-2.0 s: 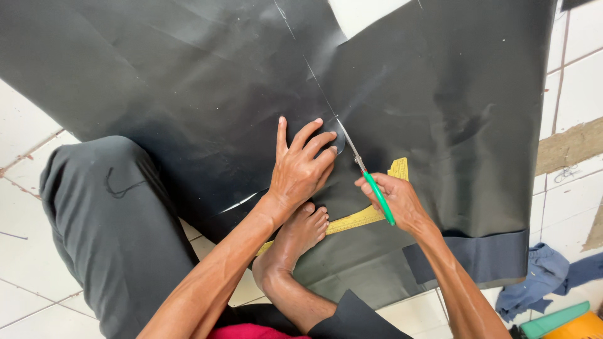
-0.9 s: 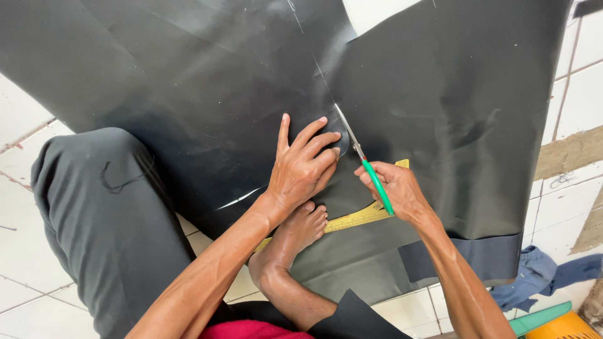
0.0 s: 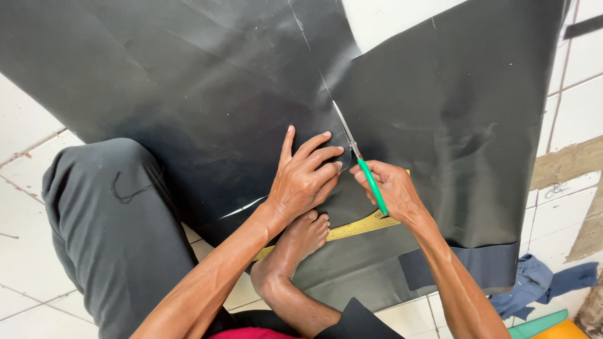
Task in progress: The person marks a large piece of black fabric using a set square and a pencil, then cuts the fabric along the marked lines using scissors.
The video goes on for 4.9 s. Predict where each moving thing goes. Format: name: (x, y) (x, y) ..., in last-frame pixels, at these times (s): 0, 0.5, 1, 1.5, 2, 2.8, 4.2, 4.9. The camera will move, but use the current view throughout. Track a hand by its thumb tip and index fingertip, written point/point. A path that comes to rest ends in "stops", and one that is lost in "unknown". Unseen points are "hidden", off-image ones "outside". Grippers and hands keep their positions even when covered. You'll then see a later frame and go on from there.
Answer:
green and red handled scissors: (359, 156) (354, 145) (350, 136) (347, 129) (344, 119) (338, 105) (334, 92) (328, 77)
left hand: (340, 167)/(337, 171) (340, 168)/(336, 173) (340, 171)/(335, 175) (338, 173)/(333, 177) (337, 175)/(333, 179) (338, 176)/(334, 180) (251, 21)/outside (250, 20)/outside
right hand: (356, 173)/(353, 174) (351, 162)/(349, 167) (347, 155)/(346, 162) (342, 147)/(343, 155) (340, 138)/(340, 146) (335, 126)/(336, 135) (331, 113)/(327, 117) (324, 98)/(323, 107)

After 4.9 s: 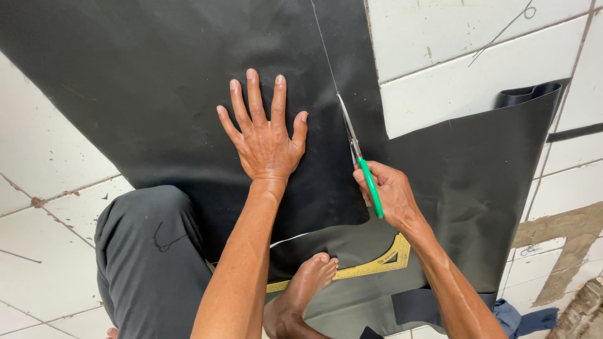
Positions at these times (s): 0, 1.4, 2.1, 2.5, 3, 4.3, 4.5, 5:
green and red handled scissors: (359, 155) (351, 133) (350, 121) (347, 112) (344, 97) (336, 66) (341, 67) (335, 61)
left hand: (304, 110)/(282, 76) (305, 110)/(284, 77) (306, 111)/(283, 76) (305, 111)/(283, 77) (305, 111)/(283, 77) (306, 113)/(284, 77) (301, 115)/(281, 80) outside
right hand: (355, 173)/(351, 178) (347, 152)/(345, 162) (345, 137)/(345, 156) (342, 130)/(343, 148) (337, 116)/(339, 138) (329, 85)/(336, 115) (330, 84)/(338, 114) (330, 81)/(350, 115)

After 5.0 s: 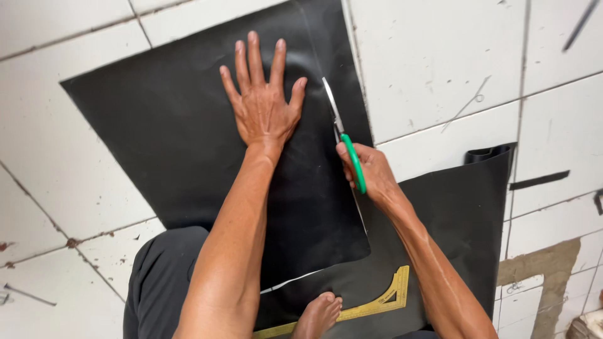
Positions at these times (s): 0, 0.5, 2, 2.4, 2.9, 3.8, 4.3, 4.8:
green and red handled scissors: (343, 134) (341, 131) (338, 114) (336, 111) (333, 102) (332, 93) (331, 87) (332, 82)
right hand: (339, 147)/(354, 172) (337, 143)/(351, 167) (335, 124)/(332, 144) (333, 121)/(331, 140) (329, 115)/(342, 141) (328, 103)/(335, 128) (327, 97)/(328, 121) (328, 91)/(324, 114)

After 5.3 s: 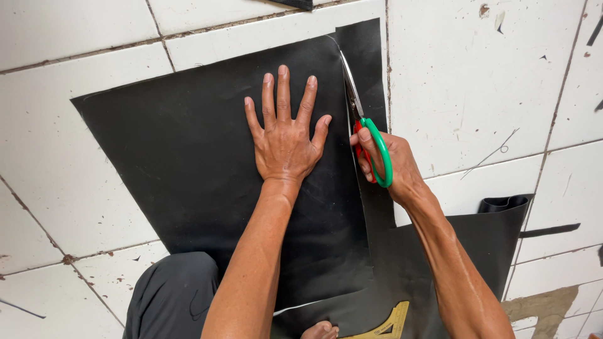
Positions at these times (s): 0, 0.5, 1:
right hand: (360, 127)/(349, 148) (362, 122)/(350, 142) (366, 115)/(352, 133)

